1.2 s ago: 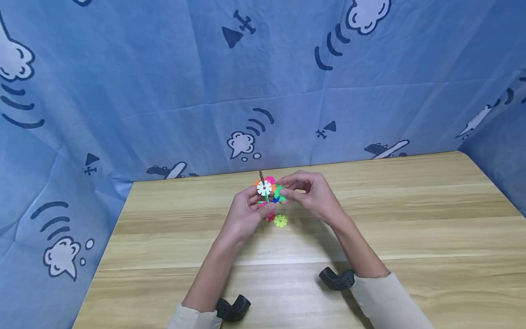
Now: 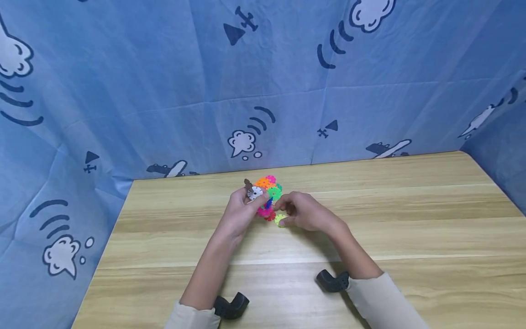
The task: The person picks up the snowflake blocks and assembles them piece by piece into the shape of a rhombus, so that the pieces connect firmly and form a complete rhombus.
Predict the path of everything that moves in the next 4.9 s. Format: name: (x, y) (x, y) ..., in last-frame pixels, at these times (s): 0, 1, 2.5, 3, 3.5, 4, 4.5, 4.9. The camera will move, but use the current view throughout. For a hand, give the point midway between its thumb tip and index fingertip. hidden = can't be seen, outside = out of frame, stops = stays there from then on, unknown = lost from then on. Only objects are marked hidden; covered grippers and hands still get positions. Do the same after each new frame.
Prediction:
yellow snowflake block: (281, 218) (285, 205) (280, 192) (276, 187) (276, 185) (275, 186) (272, 187) (272, 183)
right hand: (286, 218) (292, 205) (288, 195) (282, 191) (280, 188) (280, 188) (278, 188) (282, 186)

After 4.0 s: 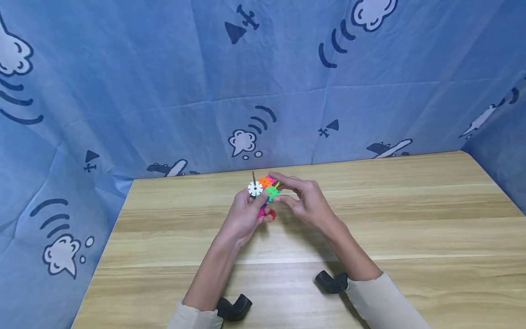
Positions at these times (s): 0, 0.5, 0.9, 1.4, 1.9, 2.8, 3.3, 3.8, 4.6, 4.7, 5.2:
multicolored snowflake block assembly: (263, 196) (261, 195) (258, 195) (260, 197) (262, 200) (266, 209) stops
light green snowflake block: (272, 194) (268, 193) (268, 192) (267, 191) (270, 194) (274, 211) (275, 217) (273, 219) (269, 220) (268, 220) (264, 222)
yellow snowflake block: (276, 186) (273, 187) (273, 183) (272, 182) (275, 186) (284, 204) (285, 211) (284, 214) (280, 216) stops
red snowflake block: (272, 215) (272, 215) (272, 215) (270, 215) (275, 223) (282, 195) (280, 190) (278, 190) (276, 194) stops
left hand: (279, 190) (278, 189) (272, 188) (270, 188) (273, 190) (279, 192) (283, 198) (283, 200) (281, 204) stops
right hand: (281, 188) (279, 187) (282, 186) (277, 217) (285, 222) (295, 196) (292, 190) (289, 189) (283, 191) stops

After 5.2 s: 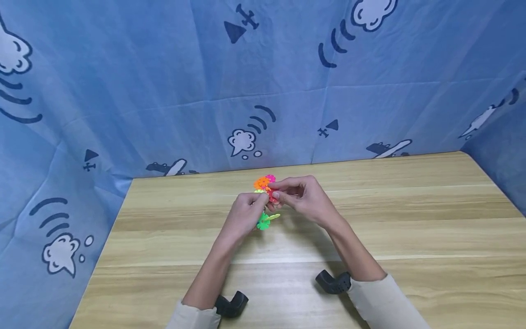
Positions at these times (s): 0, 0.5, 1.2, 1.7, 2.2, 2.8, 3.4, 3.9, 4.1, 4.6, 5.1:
multicolored snowflake block assembly: (265, 212) (266, 210) (258, 198) (259, 198) (262, 200) (260, 199) (259, 195) (260, 190) stops
light green snowflake block: (263, 222) (267, 217) (267, 198) (269, 197) (271, 199) (269, 200) (265, 197) stops
yellow snowflake block: (275, 217) (279, 212) (272, 187) (274, 187) (276, 189) (275, 192) stops
red snowflake block: (272, 196) (273, 191) (249, 175) (249, 177) (251, 178) (254, 176) (258, 173) stops
light green snowflake block: hidden hidden hidden (276, 211) (288, 208) (282, 194) (284, 183) (282, 184) stops
left hand: (278, 204) (277, 200) (263, 184) (265, 186) (271, 187) (277, 193) (279, 194) stops
right hand: (281, 193) (282, 185) (274, 211) (289, 216) (291, 212) (290, 195) (293, 181) (291, 181) stops

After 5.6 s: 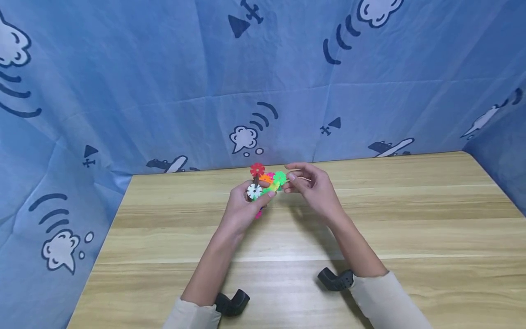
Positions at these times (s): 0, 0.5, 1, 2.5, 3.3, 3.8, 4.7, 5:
multicolored snowflake block assembly: (262, 190) (260, 193) (262, 201) (274, 215) (275, 215) (272, 214) (271, 211) (270, 210)
light green snowflake block: (268, 191) (268, 195) (269, 201) (277, 220) (278, 218) (275, 219) (274, 217) (276, 214)
yellow snowflake block: (275, 186) (272, 187) (271, 191) (286, 213) (286, 212) (284, 213) (282, 211) (282, 207)
red snowflake block: (257, 170) (251, 175) (248, 182) (274, 192) (274, 191) (272, 191) (270, 190) (267, 188)
light green snowflake block: (279, 178) (275, 176) (273, 182) (294, 207) (294, 205) (293, 207) (289, 205) (287, 198)
orange snowflake block: hidden hidden (283, 198) (288, 186) (284, 186) (283, 188) (278, 184) (267, 181)
left hand: (281, 190) (276, 187) (271, 185) (287, 196) (288, 196) (286, 197) (282, 193) (279, 191)
right hand: (295, 174) (286, 193) (294, 203) (298, 185) (296, 185) (296, 187) (298, 188) (298, 199)

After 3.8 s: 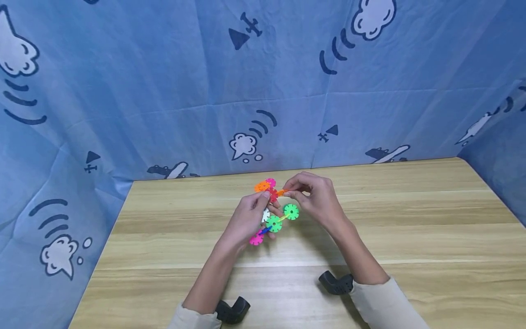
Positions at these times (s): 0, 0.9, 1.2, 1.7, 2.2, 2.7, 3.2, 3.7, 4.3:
orange snowflake block: (281, 193) (276, 189) (266, 186) (264, 186) stops
dark green snowflake block: hidden hidden hidden (291, 215) (295, 197) (292, 190) (290, 191) (289, 193) (284, 191)
right hand: (294, 192) (296, 193) (297, 204) (298, 216) (302, 200) (300, 189) (300, 191) (297, 192) (293, 190)

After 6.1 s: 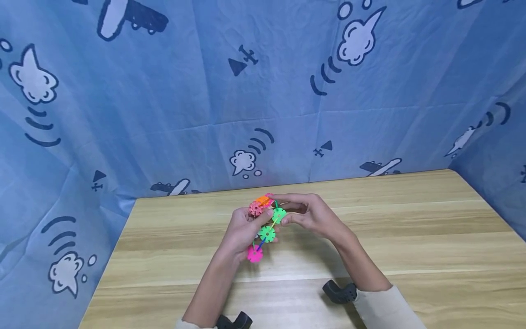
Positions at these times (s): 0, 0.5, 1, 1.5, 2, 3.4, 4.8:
multicolored snowflake block assembly: (264, 228) (262, 228) (263, 224) (261, 221) (257, 218) (248, 215) (264, 233)
light green snowflake block: (267, 234) (265, 234) (268, 230) (267, 223) (263, 220) (255, 218) (269, 238)
yellow snowflake block: (273, 225) (270, 225) (272, 221) (270, 214) (265, 211) (257, 209) (274, 228)
red snowflake block: (256, 209) (254, 209) (250, 205) (249, 202) hidden (237, 202) hidden
light green snowflake block: (279, 216) (277, 215) (276, 211) (272, 204) (268, 201) (258, 198) (279, 219)
orange snowflake block: (261, 201) (260, 201) (256, 200) (251, 195) (247, 192) (238, 189) (262, 203)
dark green snowflake block: (276, 205) (274, 206) (273, 200) (267, 194) (263, 191) (253, 189) (276, 209)
orange snowflake block: hidden hidden (260, 198) (260, 198) (260, 198) hidden (292, 204)
left hand: (284, 211) (284, 210) (277, 203) (264, 201) (259, 198) (251, 196) (274, 209)
right hand: (284, 210) (282, 210) (284, 203) (285, 202) (283, 209) (268, 208) (301, 207)

